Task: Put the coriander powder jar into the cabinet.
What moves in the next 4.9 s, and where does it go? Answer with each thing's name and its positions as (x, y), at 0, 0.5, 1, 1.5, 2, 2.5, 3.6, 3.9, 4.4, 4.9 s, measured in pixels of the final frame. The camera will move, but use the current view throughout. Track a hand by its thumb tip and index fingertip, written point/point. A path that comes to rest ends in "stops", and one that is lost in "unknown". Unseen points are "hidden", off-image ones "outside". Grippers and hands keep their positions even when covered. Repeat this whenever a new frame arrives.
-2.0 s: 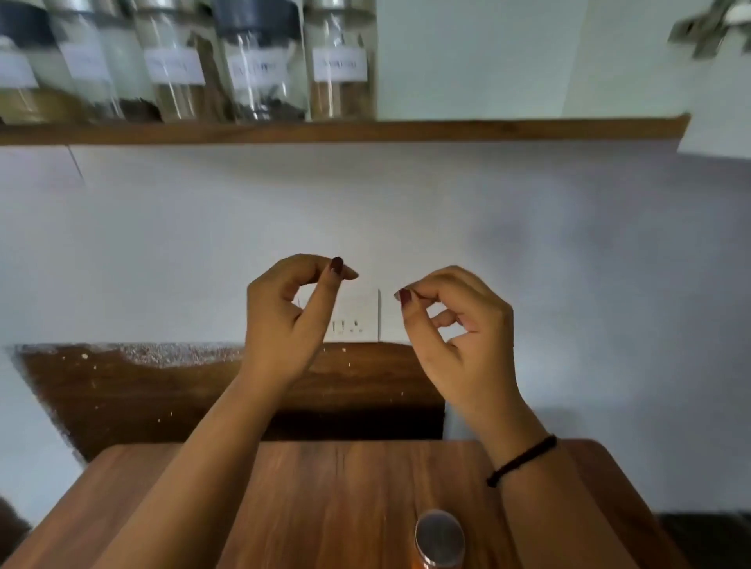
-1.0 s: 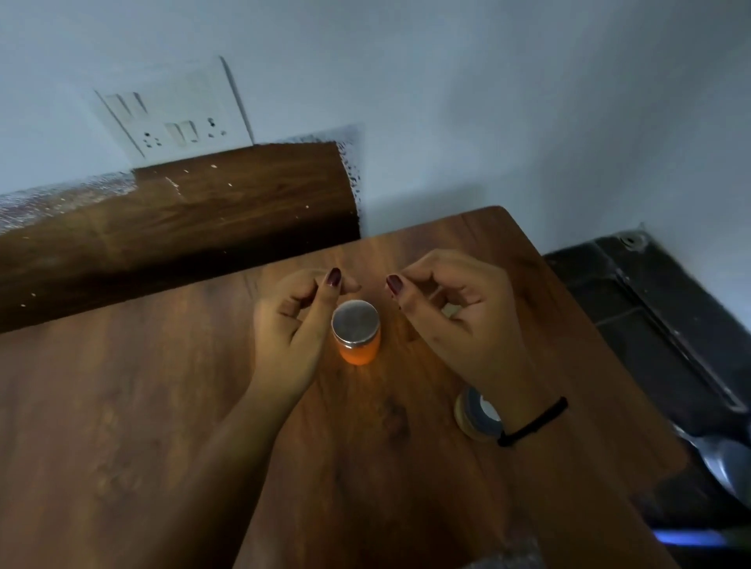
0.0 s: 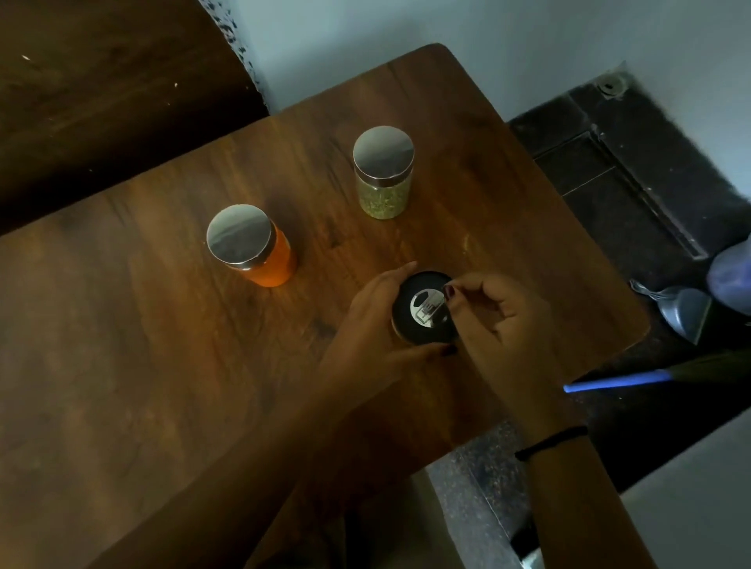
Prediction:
coriander powder jar with grey lid: (425, 311) (420, 309) (321, 285) (260, 290) (217, 275) (111, 223) outside hidden hidden hidden
left hand: (448, 345)/(415, 267) (439, 343)/(403, 256) (276, 292)/(241, 190) (148, 273)/(138, 175) (116, 296)/(157, 285) outside unknown
right hand: (453, 291)/(452, 283) (471, 270)/(470, 261) (353, 260)/(333, 246) (273, 256)/(240, 264) (194, 232)/(168, 233) (23, 181)/outside unknown

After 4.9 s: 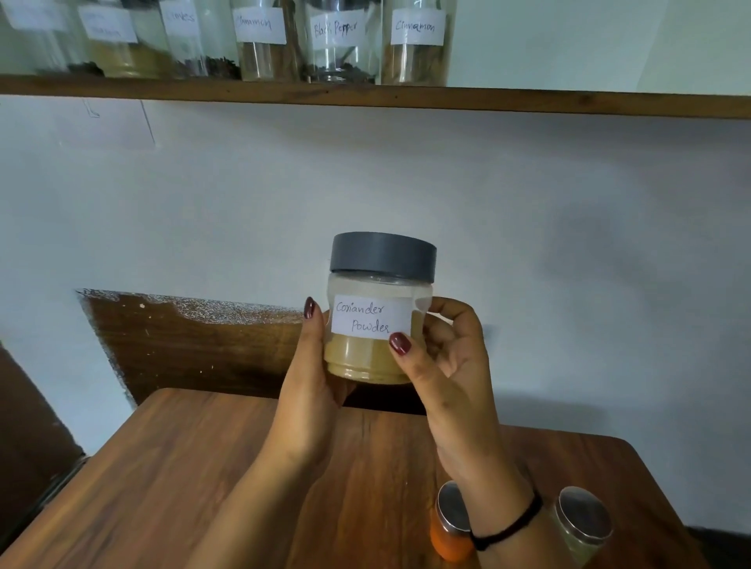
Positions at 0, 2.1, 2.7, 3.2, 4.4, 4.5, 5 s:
coriander powder jar with grey lid: (379, 309) (534, 36) (525, 24) (518, 35) (498, 41) stops
left hand: (317, 311)/(380, 305) (528, 46)/(490, 45) (499, 52)/(486, 16) (505, 51)/(487, 30) (489, 56)/(472, 31) (489, 55)/(473, 32) (495, 53)/(479, 33)
right hand: (394, 343)/(415, 300) (541, 84)/(579, 35) (529, 50)/(553, 23) (529, 44)/(542, 33) (519, 64)/(538, 54) (518, 61)/(537, 53) (517, 57)/(534, 70)

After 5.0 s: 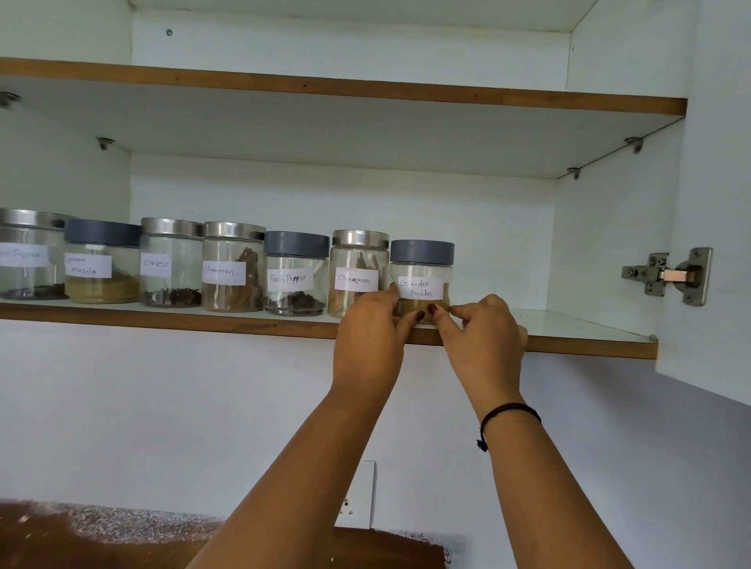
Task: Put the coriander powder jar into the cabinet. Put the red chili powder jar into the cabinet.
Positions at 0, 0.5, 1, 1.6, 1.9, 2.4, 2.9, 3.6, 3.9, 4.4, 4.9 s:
left hand: (417, 303)/(405, 285) (416, 304)/(399, 282) (382, 365)/(398, 351) (354, 528)/(376, 529) outside outside outside outside outside outside outside
right hand: (437, 302)/(454, 307) (448, 315)/(442, 328) (430, 333)/(424, 338) (424, 524)/(416, 553) outside outside outside outside outside outside outside

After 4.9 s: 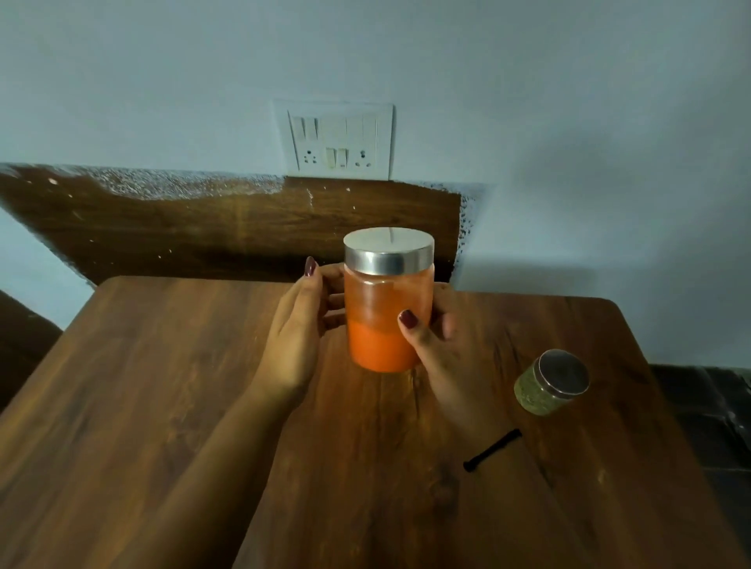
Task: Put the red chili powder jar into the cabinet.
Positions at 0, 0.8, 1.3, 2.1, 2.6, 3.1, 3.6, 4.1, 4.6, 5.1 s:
red chili powder jar with steel lid: (388, 300) (346, 105) hidden hidden hidden hidden hidden hidden hidden hidden
left hand: (317, 267)/(359, 268) (267, 96)/(373, 99) outside unknown
right hand: (401, 326)/(401, 287) (460, 73)/(428, 72) unknown

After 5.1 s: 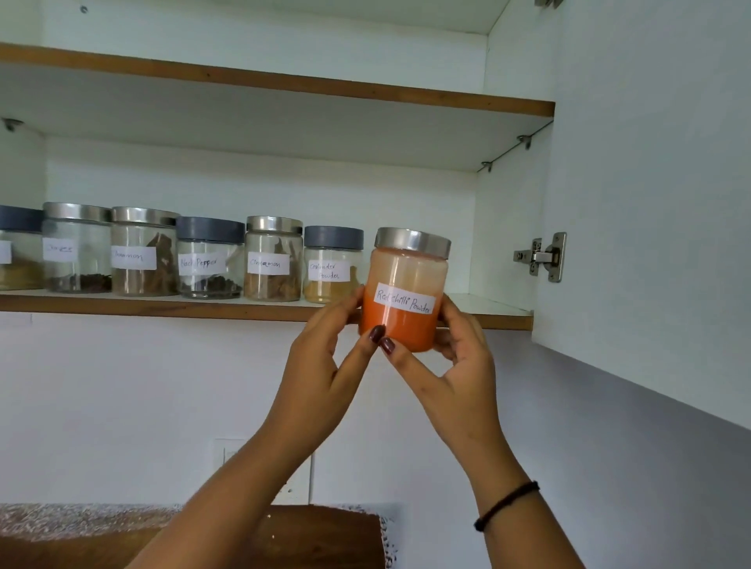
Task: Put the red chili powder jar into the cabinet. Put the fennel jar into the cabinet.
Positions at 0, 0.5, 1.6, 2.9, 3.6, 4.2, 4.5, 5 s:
red chili powder jar with steel lid: (404, 290) (398, 268) (393, 265) stops
left hand: (378, 329)/(366, 286) (385, 294)/(375, 270) (370, 290)/(363, 270) (361, 286)/(367, 277) (394, 476)/(408, 483) outside outside outside
right hand: (389, 344)/(429, 290) (387, 305)/(419, 263) (399, 286)/(419, 264) (401, 296)/(405, 282) (463, 486)/(446, 480) outside outside outside

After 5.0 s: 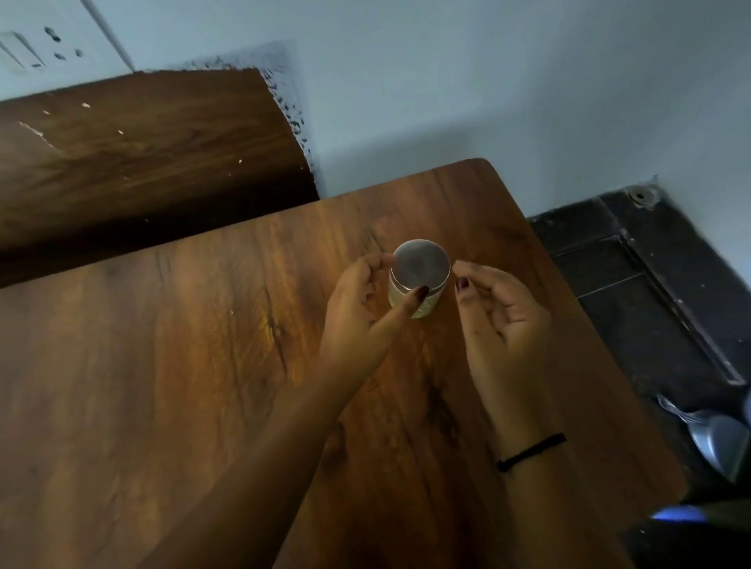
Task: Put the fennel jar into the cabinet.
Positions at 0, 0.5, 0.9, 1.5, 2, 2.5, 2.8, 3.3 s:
green fennel seed jar with steel lid: (418, 278) (418, 275) (371, 278) (212, 258) hidden hidden hidden hidden
left hand: (421, 290)/(397, 259) (443, 294)/(394, 245) (374, 271)/(340, 227) (143, 191)/(143, 131) unknown
right hand: (463, 288)/(459, 269) (454, 293)/(451, 267) (439, 286)/(437, 254) (273, 242)/(273, 220) unknown

